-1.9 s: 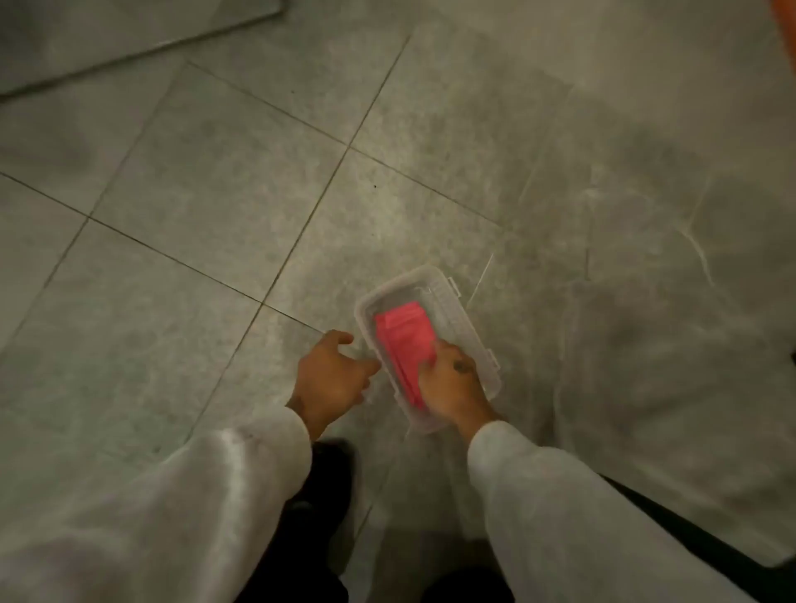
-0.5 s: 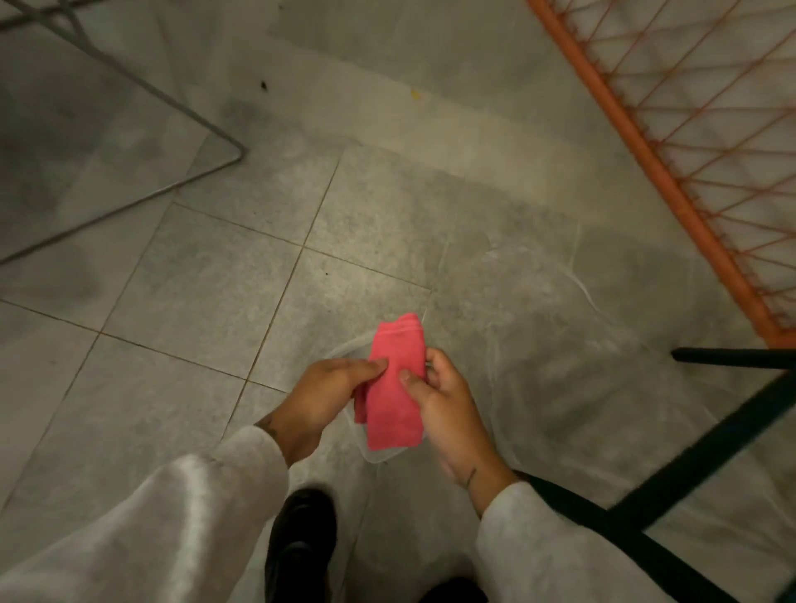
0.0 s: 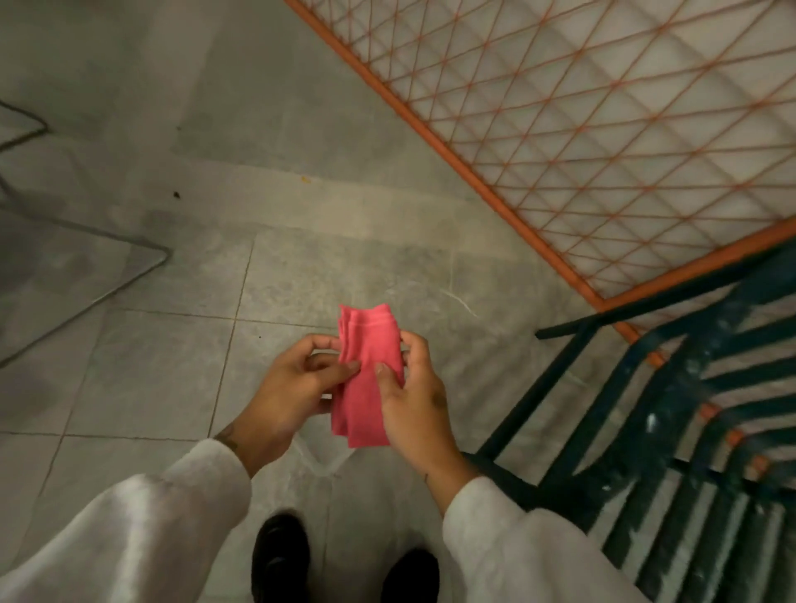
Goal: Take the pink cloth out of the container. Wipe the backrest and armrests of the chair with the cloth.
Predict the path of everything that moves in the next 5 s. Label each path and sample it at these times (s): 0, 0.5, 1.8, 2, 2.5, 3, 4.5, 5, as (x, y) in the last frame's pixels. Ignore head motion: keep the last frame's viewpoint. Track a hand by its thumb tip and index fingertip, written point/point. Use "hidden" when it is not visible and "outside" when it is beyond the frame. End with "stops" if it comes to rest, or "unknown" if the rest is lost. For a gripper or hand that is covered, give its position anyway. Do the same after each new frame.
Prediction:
pink cloth: (367, 375) (638, 376) (524, 513) (556, 513) (488, 492) (594, 499) (628, 509) (650, 437)
left hand: (359, 368)/(353, 353) (588, 346)/(608, 338) (573, 414)/(573, 454) (565, 419)/(568, 463) (537, 436)/(538, 479) (587, 414)/(584, 482) (646, 389)/(635, 447) (644, 359)/(652, 432)
right hand: (380, 361)/(387, 333) (606, 379)/(654, 319) (511, 543)/(510, 504) (560, 539)/(555, 501) (494, 523)/(489, 482) (596, 532)/(602, 475) (616, 534)/(637, 487) (662, 478)/(659, 428)

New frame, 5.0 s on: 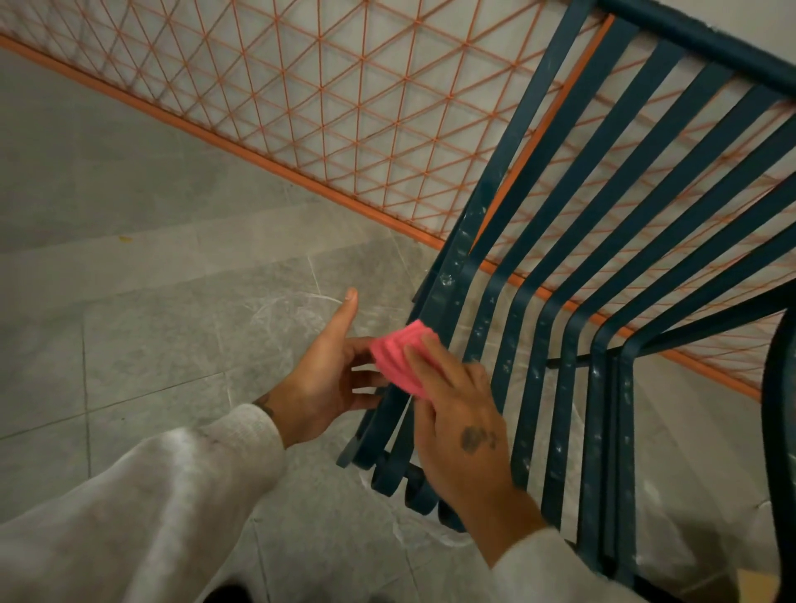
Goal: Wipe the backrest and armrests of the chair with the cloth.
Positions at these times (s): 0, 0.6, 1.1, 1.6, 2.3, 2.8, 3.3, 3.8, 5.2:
pink cloth: (403, 357) (408, 357) (399, 373) (381, 415) (388, 400) (451, 358) (437, 283) (460, 245) (486, 179)
left hand: (358, 293)/(413, 351) (355, 295)/(405, 353) (353, 330)/(393, 383) (339, 333)/(388, 394) (356, 343)/(390, 377) (406, 320)/(414, 330) (445, 320)/(431, 294) (453, 310)/(440, 297) (467, 266)/(448, 262)
right hand: (421, 387)/(408, 346) (430, 383)/(413, 337) (425, 401)/(403, 357) (412, 452)/(380, 408) (403, 436)/(395, 380) (466, 353)/(454, 317) (469, 321)/(439, 274) (484, 289)/(462, 245) (527, 220)/(483, 175)

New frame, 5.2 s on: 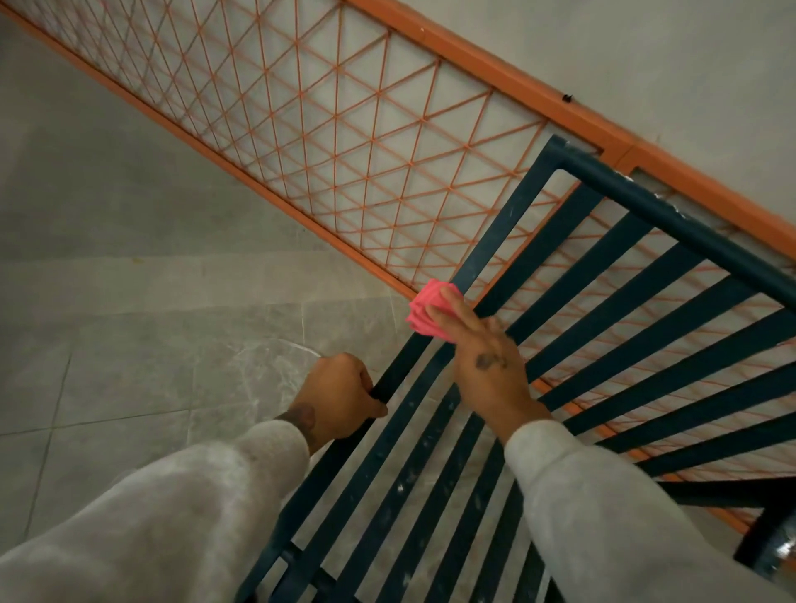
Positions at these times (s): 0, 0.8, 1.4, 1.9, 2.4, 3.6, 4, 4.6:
pink cloth: (433, 310) (417, 337) (452, 290) (461, 280) (544, 152) (612, 168) (673, 224) (728, 264)
left hand: (389, 405)/(372, 393) (419, 361)/(405, 356) (433, 337)/(426, 323) (434, 344)/(420, 320) (449, 275)/(442, 258) (544, 182)/(583, 149) (554, 185)/(588, 143) (586, 179)/(593, 155)
right hand: (472, 357)/(428, 307) (463, 385)/(416, 329) (504, 324)/(450, 282) (516, 327)/(456, 279) (570, 210)/(542, 133) (607, 165)/(611, 167) (675, 248)/(677, 211) (734, 264)/(727, 242)

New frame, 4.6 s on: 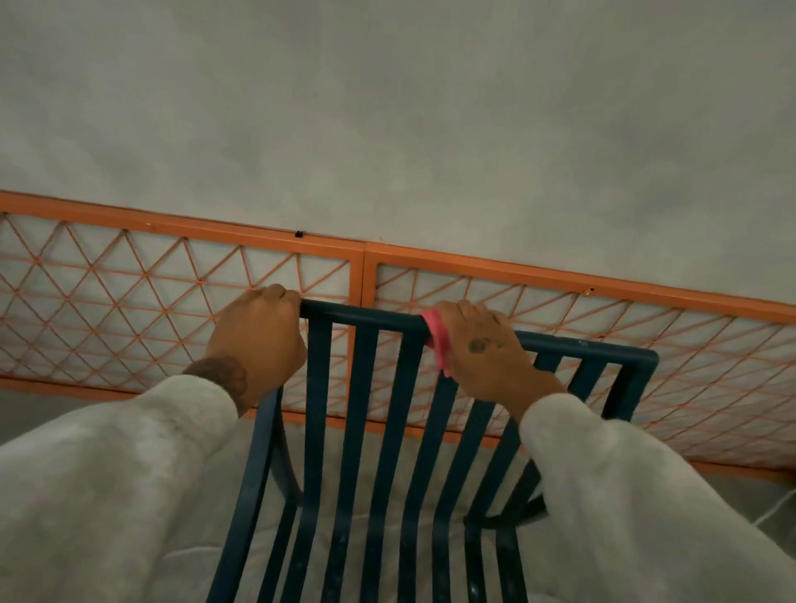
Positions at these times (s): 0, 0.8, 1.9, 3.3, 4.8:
pink cloth: (437, 336) (570, 356) (559, 344) (623, 383) (600, 423)
left hand: (292, 329)/(293, 305) (445, 336)/(439, 329) (499, 340)/(484, 341) (605, 380)/(590, 349) (589, 391)/(597, 342)
right hand: (438, 336)/(430, 319) (552, 355)/(559, 343) (484, 342)/(482, 319) (618, 387)/(627, 377) (601, 426)/(611, 430)

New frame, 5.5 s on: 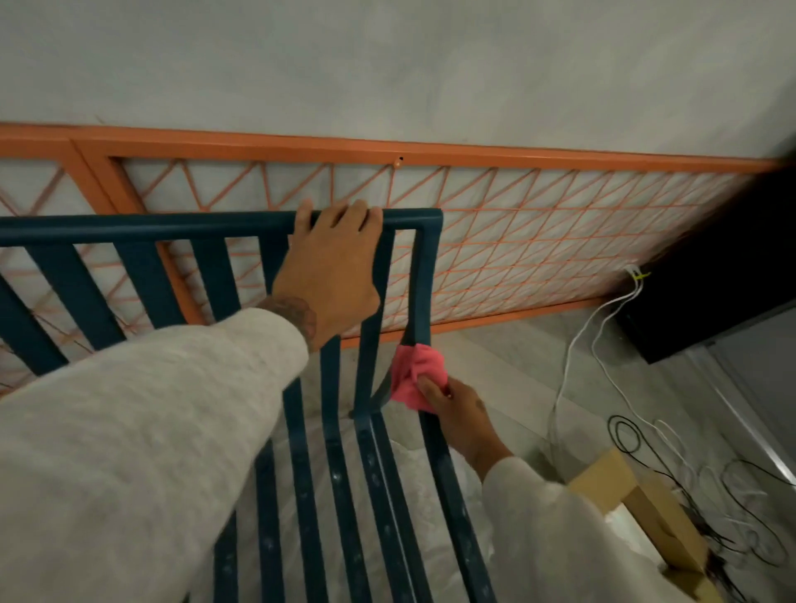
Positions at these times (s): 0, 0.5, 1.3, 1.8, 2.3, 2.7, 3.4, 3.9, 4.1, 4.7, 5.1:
pink cloth: (418, 375) (419, 405) (434, 464) (455, 543) (455, 551) (454, 524) (465, 575) (469, 585) (455, 543) (452, 529) outside
left hand: (365, 279)/(378, 205) (367, 290)/(377, 220) (426, 508)/(442, 513) (449, 447)/(448, 460) (450, 453)/(445, 459) (449, 452)/(443, 458) (450, 452)/(436, 454) (448, 451)/(432, 454) (448, 449)/(431, 453) (450, 450)/(433, 455) (451, 453)/(438, 456)
right hand: (417, 378)/(417, 391) (413, 407)/(416, 413) (430, 497)/(449, 471) (444, 539)/(452, 522) (449, 560)/(468, 529) (445, 553)/(473, 509) outside/(486, 549) (459, 598)/(478, 560) (445, 558)/(471, 516) (444, 534)/(465, 511) outside/(488, 599)

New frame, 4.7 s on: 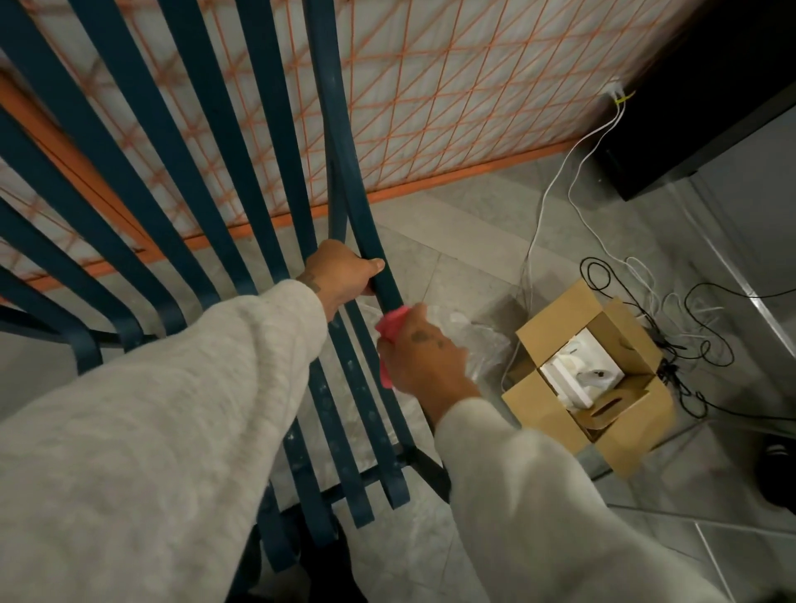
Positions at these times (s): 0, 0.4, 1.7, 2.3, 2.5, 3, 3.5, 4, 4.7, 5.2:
pink cloth: (392, 333) (420, 400) (428, 428) (439, 471) (433, 461) (452, 486) (429, 445) (439, 474) (451, 505) (471, 510)
left hand: (384, 261)/(370, 272) (384, 262)/(374, 271) (427, 416)/(422, 411) (449, 404)/(438, 403) (452, 405)/(431, 401) (448, 405)/(424, 391) (455, 399)/(425, 387) (453, 401)/(427, 389) (441, 423)/(423, 430) (453, 495)/(460, 478)
right hand: (382, 337)/(406, 318) (408, 408)/(430, 385) (412, 425)/(443, 400) (423, 459)/(440, 439) (416, 436)/(434, 415) (421, 482)/(447, 463) (400, 410)/(420, 387) (422, 450)/(440, 437) (425, 514)/(441, 479) (476, 501)/(455, 499)

